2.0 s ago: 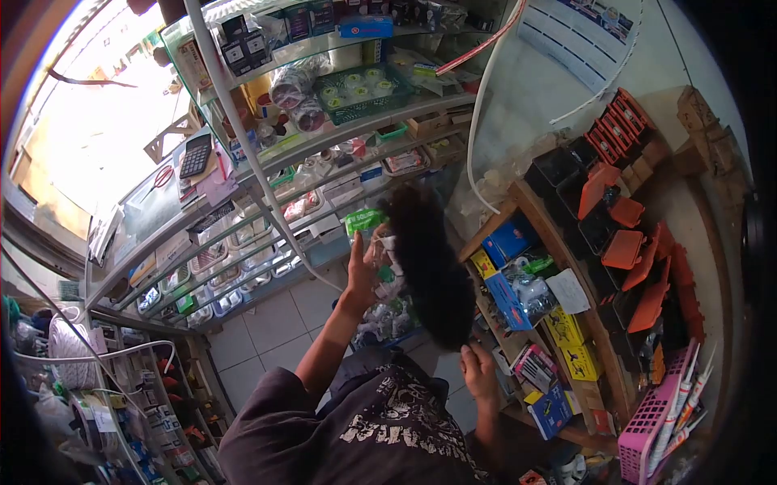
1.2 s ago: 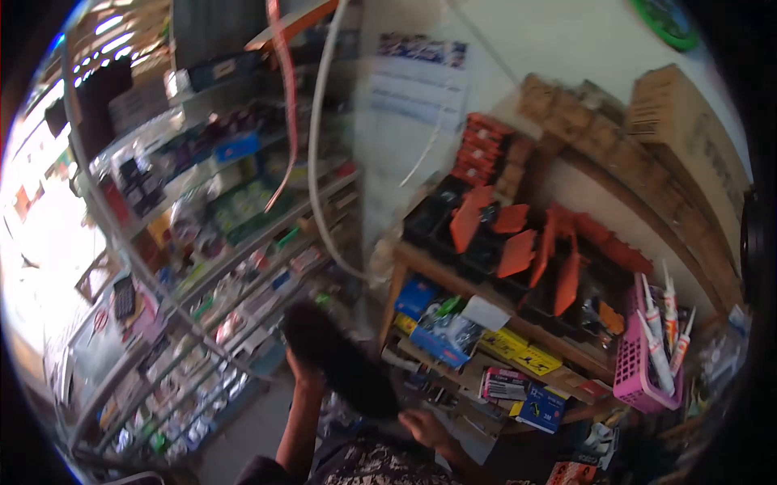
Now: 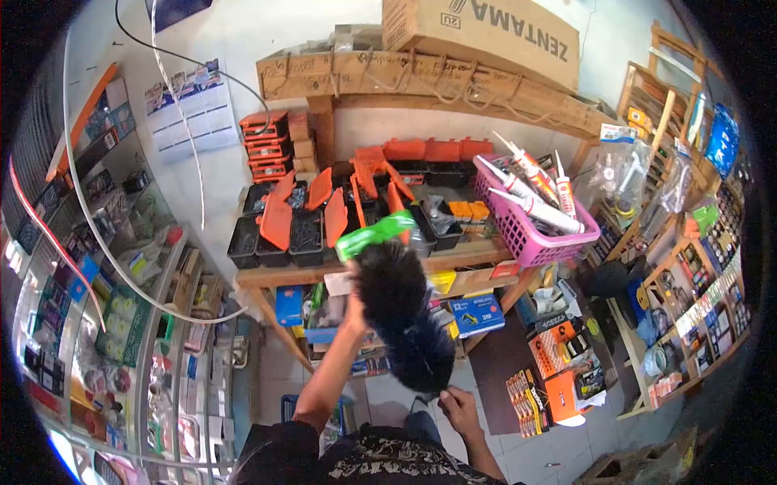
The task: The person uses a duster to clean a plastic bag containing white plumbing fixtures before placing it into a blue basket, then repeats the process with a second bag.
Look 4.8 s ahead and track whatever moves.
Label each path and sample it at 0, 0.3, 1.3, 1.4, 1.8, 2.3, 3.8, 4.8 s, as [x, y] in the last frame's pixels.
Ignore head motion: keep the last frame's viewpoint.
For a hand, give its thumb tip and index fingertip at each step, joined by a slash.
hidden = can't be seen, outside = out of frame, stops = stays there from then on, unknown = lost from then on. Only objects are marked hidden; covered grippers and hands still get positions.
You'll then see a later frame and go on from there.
black feather duster with pink handle: [407, 325] [401, 318] [461, 329] [449, 319] [487, 288] [432, 208] [439, 213] [439, 213]
green-topped bag of white taps with green knob: [382, 249] [397, 253] [413, 351] [419, 363] [400, 321] [382, 321] [335, 303] [337, 303]
left hand: [344, 266]/[378, 257] [363, 281]/[392, 279] [404, 304]/[415, 328] [409, 323]/[416, 330] [375, 280]/[402, 292] [347, 283]/[387, 289] [329, 326]/[318, 311] [321, 335]/[318, 317]
right hand: [441, 393]/[448, 405] [439, 388]/[443, 402] [505, 379]/[511, 396] [497, 373]/[505, 389] [515, 347]/[517, 365] [453, 232]/[453, 234] [347, 304]/[354, 294] [348, 317]/[365, 297]

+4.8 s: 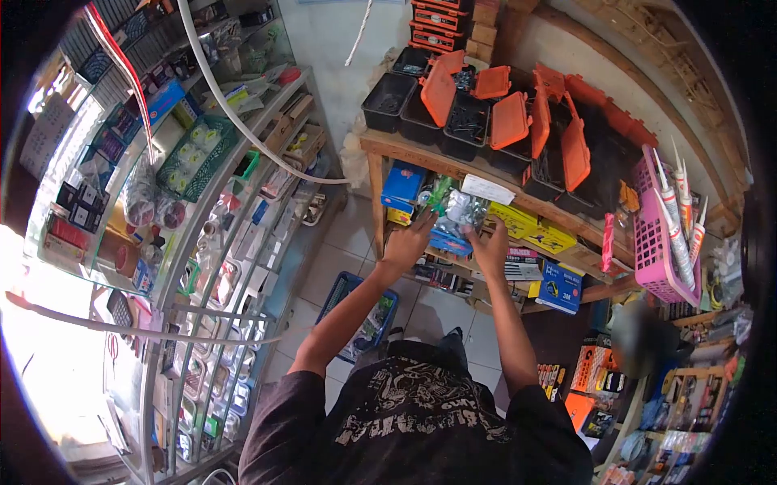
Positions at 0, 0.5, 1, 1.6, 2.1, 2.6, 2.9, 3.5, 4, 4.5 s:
green-topped bag of white plumbing fixtures: [368, 323] [368, 323] [368, 323] [362, 314] [362, 311] [368, 316] [416, 331] [466, 361] [482, 368] [472, 359]
left hand: [427, 235]/[435, 215] [379, 328]/[377, 321] [350, 341]/[343, 334] [363, 315]/[354, 314] [359, 317]/[354, 315] [353, 337]/[350, 333] [403, 355]/[401, 351] [456, 362]/[465, 359] [468, 373]/[466, 377] [455, 370]/[465, 356]
right hand: [465, 229]/[489, 216] [442, 313]/[452, 305] [415, 345]/[419, 346] [438, 363]/[441, 364] [427, 349]/[429, 352] [414, 335]/[414, 339] [440, 342]/[433, 334] [489, 361]/[484, 366] [549, 323]/[530, 333] [624, 235]/[609, 234]

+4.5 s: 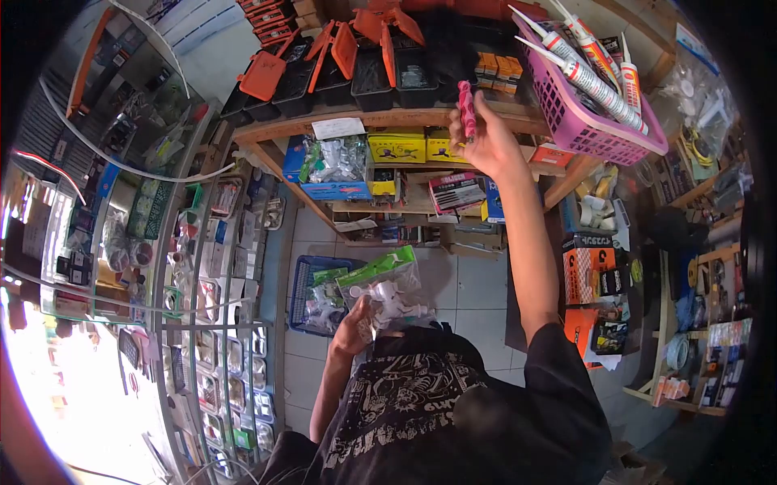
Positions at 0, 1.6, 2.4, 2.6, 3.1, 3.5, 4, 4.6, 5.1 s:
black feather duster with pink handle: [452, 51] [351, 285] [377, 239] [371, 246] [363, 271] [356, 271] [327, 290] [364, 218] [341, 238]
green-topped bag of white plumbing fixtures: [388, 291] [331, 234] [343, 265] [329, 265] [343, 299] [341, 307] [324, 252] [338, 282] [389, 312]
left hand: [363, 303]/[380, 289] [321, 256]/[330, 243] [322, 264]/[346, 250] [313, 263]/[341, 249] [318, 291]/[333, 286] [319, 312]/[339, 307] [289, 278]/[320, 262] [318, 292]/[342, 282] [382, 325]/[352, 294]
right hand: [478, 94]/[458, 102] [426, 314]/[427, 316] [432, 296]/[431, 302] [433, 295]/[431, 301] [439, 298]/[445, 302] [435, 294]/[443, 297] [394, 320]/[401, 326] [397, 290]/[397, 291] [397, 303]/[386, 302]

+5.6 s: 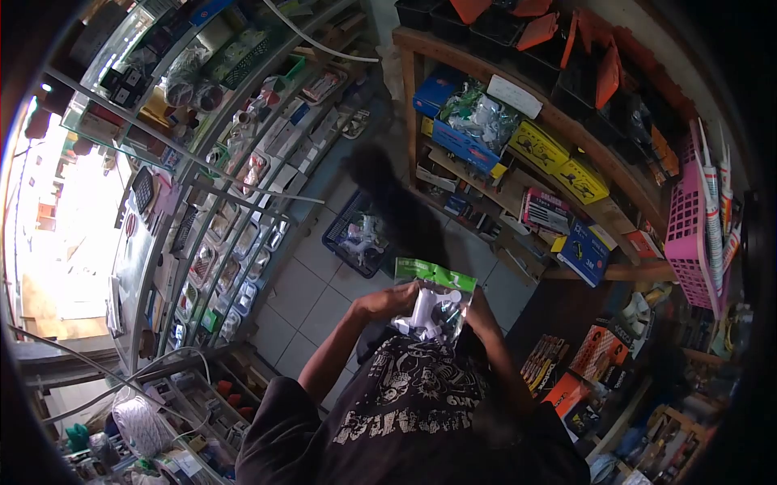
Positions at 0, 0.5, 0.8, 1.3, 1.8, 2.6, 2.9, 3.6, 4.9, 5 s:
black feather duster with pink handle: [401, 212] [423, 264] [431, 258] [425, 255] [439, 228] [401, 256] [404, 247] [417, 224] [650, 115] [637, 96]
green-topped bag of white plumbing fixtures: [433, 301] [417, 298] [411, 292] [416, 294] [392, 231] [375, 196] [379, 195] [383, 235] [408, 232] [412, 230]
left hand: [415, 288]/[429, 288] [402, 281]/[413, 276] [393, 290]/[401, 285] [407, 292]/[411, 288] [374, 215]/[388, 207] [356, 198]/[372, 184] [355, 212]/[375, 198] [373, 227]/[395, 217] [365, 222]/[393, 211] [367, 223]/[395, 213]
right hand: [452, 290]/[445, 287] [505, 298]/[499, 293] [506, 300]/[501, 293] [502, 296]/[499, 293] [495, 291]/[489, 296] [479, 309]/[475, 310] [476, 308]/[472, 309] [479, 288]/[473, 290] [642, 195]/[625, 183] [644, 157]/[632, 147]

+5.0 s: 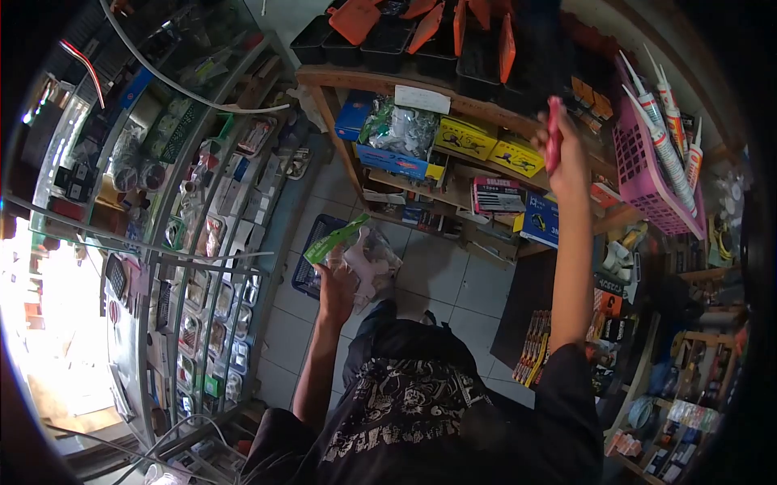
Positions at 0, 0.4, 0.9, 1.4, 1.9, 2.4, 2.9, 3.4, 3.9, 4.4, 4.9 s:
green-topped bag of white plumbing fixtures: [359, 257] [337, 274] [353, 200] [333, 124] hidden hidden hidden hidden hidden hidden hidden
green-topped bag of white plumbing fixtures: hidden hidden [340, 270] [340, 270] [340, 270] [340, 270] [340, 270] [340, 268] [337, 280] [348, 290] [399, 291]
left hand: [315, 262]/[340, 245] [298, 282]/[323, 265] [318, 198]/[337, 203] [327, 131]/[333, 126] [375, 76]/[383, 77] [379, 75]/[388, 74] [367, 115]/[361, 105] [329, 270]/[323, 263] [323, 273]/[315, 274] [337, 289]/[330, 278] [369, 289]/[369, 264]
right hand: [564, 113]/[549, 108] [556, 126]/[538, 118] [374, 220]/[376, 208] [393, 151]/[399, 148] [414, 151]/[420, 147] [412, 168]/[416, 163] [417, 199]/[419, 196] [349, 260]/[351, 261] [332, 271]/[344, 267] [348, 275]/[350, 279] [406, 250]/[403, 249]

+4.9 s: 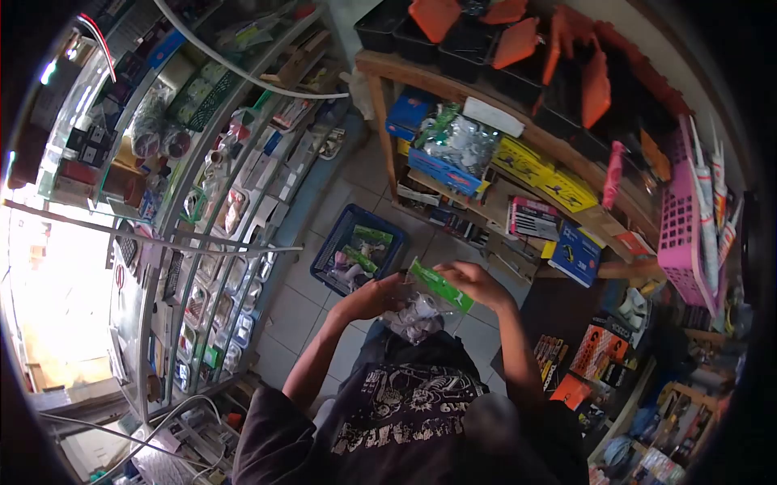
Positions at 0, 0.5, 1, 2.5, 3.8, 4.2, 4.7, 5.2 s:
black feather duster with pink handle: [622, 103] [622, 103] [622, 103] [646, 110] [408, 263] [438, 235] [407, 265] [432, 244]
green-topped bag of white plumbing fixtures: [424, 303] [454, 289] [448, 275] [424, 226] [355, 180] [378, 217] [396, 192] [374, 209]
left hand: [401, 306]/[404, 279] [424, 328]/[433, 306] [415, 284]/[424, 295] [391, 227]/[427, 220] [347, 208]/[365, 184] [350, 213]/[381, 200] [380, 240]/[374, 213] [367, 237]/[360, 209]
right hand: [448, 276]/[444, 272] [469, 254]/[471, 255] [471, 244]/[471, 244] [632, 179]/[617, 176] [484, 330]/[479, 320] [495, 320]/[486, 316] [486, 330]/[481, 328] [487, 327]/[480, 317]

